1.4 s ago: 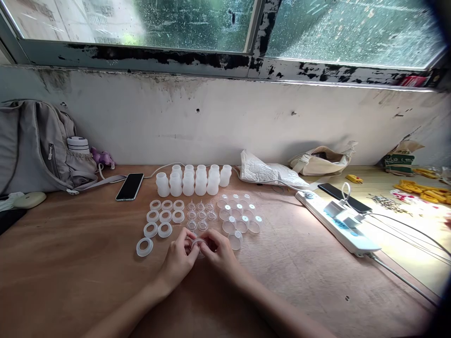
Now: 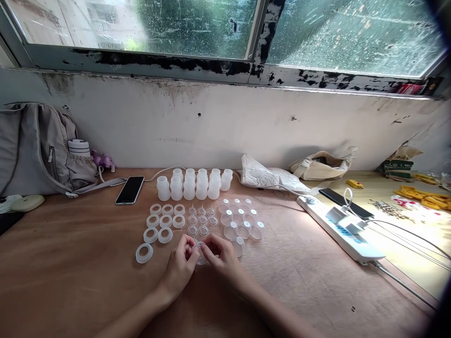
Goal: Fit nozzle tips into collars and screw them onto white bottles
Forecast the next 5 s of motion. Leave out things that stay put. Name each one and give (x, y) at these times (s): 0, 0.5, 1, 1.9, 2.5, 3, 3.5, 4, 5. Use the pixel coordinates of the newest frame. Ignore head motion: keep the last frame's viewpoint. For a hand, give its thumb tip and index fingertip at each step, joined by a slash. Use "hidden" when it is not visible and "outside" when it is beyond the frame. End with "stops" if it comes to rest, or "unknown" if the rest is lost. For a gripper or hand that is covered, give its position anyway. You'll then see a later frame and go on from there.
white plastic bottle: (163, 189) (163, 189) (163, 189) (163, 189) (163, 189) (163, 189) (159, 191) (176, 238) (189, 249)
white screw collar: (201, 253) (199, 252) (200, 254) (196, 251) (196, 247) (201, 240) (201, 238) (203, 233) (202, 246)
clear nozzle tip: (200, 250) (199, 248) (200, 253) (201, 247) (203, 245) (208, 239) (208, 237) (211, 233) (209, 245)
left hand: (198, 246)/(195, 250) (197, 245)/(194, 247) (199, 246)/(196, 248) (199, 249)/(196, 247) (203, 251)/(198, 240) (165, 194)/(160, 180) (164, 190)/(151, 177) (185, 241)/(184, 224) (195, 257)/(198, 236)
right hand: (201, 245)/(202, 252) (202, 249)/(200, 246) (204, 243)/(202, 247) (206, 241)/(206, 245) (209, 238)/(210, 244) (213, 235)/(214, 240) (214, 236)/(214, 239) (216, 236)/(215, 232) (209, 240)/(213, 248)

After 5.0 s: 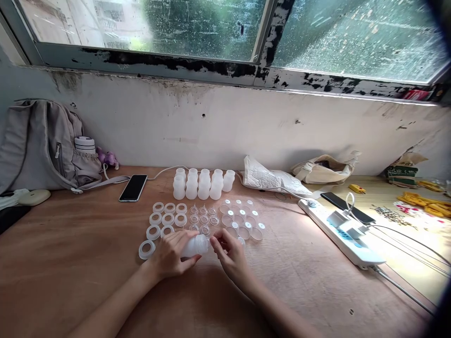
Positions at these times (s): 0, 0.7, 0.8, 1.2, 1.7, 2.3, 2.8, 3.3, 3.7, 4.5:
white plastic bottle: (192, 247) (201, 256) (201, 254) (193, 284) (190, 277) (191, 273) (201, 249) (191, 233) (182, 225) (188, 239)
white screw collar: (204, 244) (212, 249) (212, 248) (205, 248) (197, 246) (201, 244) (211, 239) (205, 226) (196, 217) (205, 234)
clear nozzle tip: (211, 243) (220, 247) (220, 246) (209, 240) (200, 236) (203, 237) (217, 236) (213, 223) (204, 214) (213, 233)
clear dome cap: (240, 243) (240, 243) (240, 243) (240, 243) (240, 243) (240, 243) (237, 240) (233, 237) (217, 207) (214, 233)
left hand: (198, 255)/(201, 234) (211, 272)/(205, 255) (208, 261)/(202, 250) (194, 284)/(210, 277) (194, 274)/(207, 268) (204, 280)/(204, 267) (209, 262)/(204, 240) (196, 241)/(190, 223) (187, 231)/(183, 213) (191, 246)/(193, 226)
right hand: (211, 238)/(215, 246) (203, 251)/(214, 247) (205, 243)/(218, 248) (207, 260)/(190, 240) (191, 239)/(186, 236) (187, 242)/(191, 244) (215, 240)/(214, 229) (234, 245)/(232, 238) (226, 214)/(223, 202) (219, 221)/(230, 237)

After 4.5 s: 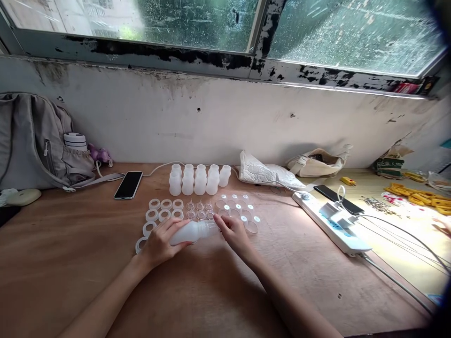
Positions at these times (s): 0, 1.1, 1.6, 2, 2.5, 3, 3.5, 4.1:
white plastic bottle: (185, 234) (190, 246) (195, 252) (195, 240) (158, 182) stops
white screw collar: (202, 229) (210, 243) (214, 246) (210, 241) (157, 168) (158, 172) stops
clear nozzle tip: (210, 227) (217, 242) (219, 244) (182, 194) (157, 162) (157, 168) stops
clear dome cap: (211, 227) (217, 242) (220, 247) (217, 242) (157, 164) (158, 169) stops
left hand: (188, 241)/(190, 221) (192, 253)/(197, 233) (195, 259)/(201, 238) (194, 241)/(195, 229) (164, 190)/(160, 181) (165, 191)/(158, 181) (156, 188)/(152, 183) (153, 248)/(155, 237)
right hand: (215, 216)/(227, 231) (220, 225)/(217, 242) (221, 231)/(220, 249) (211, 232)/(209, 240) (214, 227)/(206, 228) (204, 234)/(199, 236) (202, 235)/(199, 235) (197, 241)/(196, 235)

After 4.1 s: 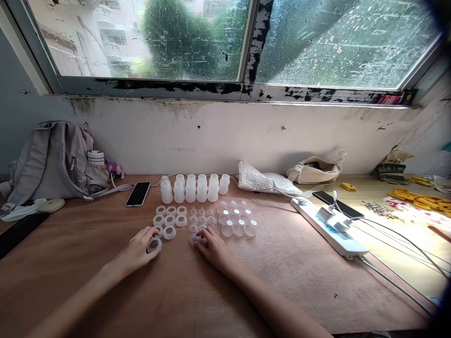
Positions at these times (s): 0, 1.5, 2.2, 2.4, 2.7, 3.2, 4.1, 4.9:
white screw collar: (154, 246) (199, 237) (199, 238) (199, 239) (199, 241) (199, 248) (199, 241) (199, 241)
clear nozzle tip: (194, 239) (204, 232) (200, 238) (200, 238) (199, 238) (199, 245) (199, 238) (199, 238)
left hand: (159, 246)/(161, 238) (201, 243)/(201, 230) (197, 237)/(199, 233) (198, 239)/(198, 237) (198, 237)/(197, 238) (197, 242)/(193, 247) (198, 235)/(197, 237) (198, 237)/(196, 238)
right hand: (198, 242)/(197, 237) (204, 233)/(206, 227) (201, 236)/(199, 232) (202, 236)/(198, 232) (200, 235)/(198, 236) (199, 240)/(198, 244) (200, 237)/(197, 234) (201, 238)/(196, 233)

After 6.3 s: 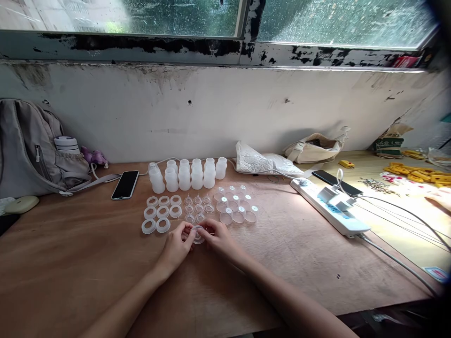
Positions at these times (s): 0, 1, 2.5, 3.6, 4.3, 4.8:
white screw collar: (198, 235) (198, 236) (197, 236) (192, 230) (195, 231) (196, 226)
clear nozzle tip: (198, 232) (198, 233) (197, 234) (197, 227) (200, 229) (203, 224)
left hand: (197, 230)/(195, 233) (197, 231)/(197, 231) (195, 236)/(195, 231) (192, 229)/(192, 222) (190, 225)/(193, 222) (174, 179)/(172, 173)
right hand: (198, 228)/(196, 232) (201, 231)/(198, 232) (202, 234)/(199, 234) (201, 225)/(202, 227) (202, 225)/(203, 228) (206, 221)/(207, 224)

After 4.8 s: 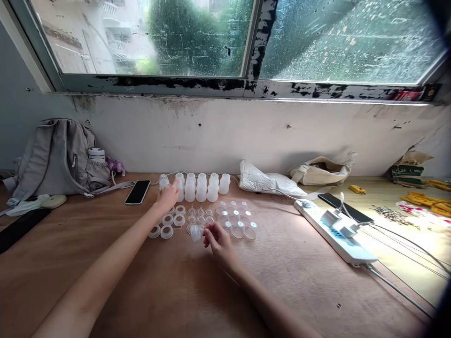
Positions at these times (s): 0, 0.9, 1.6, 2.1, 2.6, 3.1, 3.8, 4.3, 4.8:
white plastic bottle: (178, 192) (178, 237) (188, 232) (180, 236) (180, 236) (180, 239) (181, 244) (188, 248) (186, 248)
white screw collar: (196, 233) (201, 227) (203, 224) (197, 231) (196, 232) (198, 235) (199, 230) (201, 234) (200, 230)
clear nozzle tip: (202, 232) (208, 227) (210, 222) (204, 229) (203, 230) (205, 232) (204, 226) (206, 229) (205, 225)
left hand: (180, 189)/(179, 184) (177, 238)/(178, 229) (190, 240)/(189, 220) (183, 244)/(186, 227) (181, 244)/(187, 228) (183, 247)/(189, 230) (187, 235)/(193, 235) (197, 248)/(198, 243) (194, 241)/(200, 245)
right hand: (205, 229)/(206, 232) (211, 225)/(211, 226) (215, 222)/(215, 221) (208, 227)/(208, 226) (208, 226)/(208, 229) (209, 226)/(213, 235) (203, 231)/(199, 224) stops

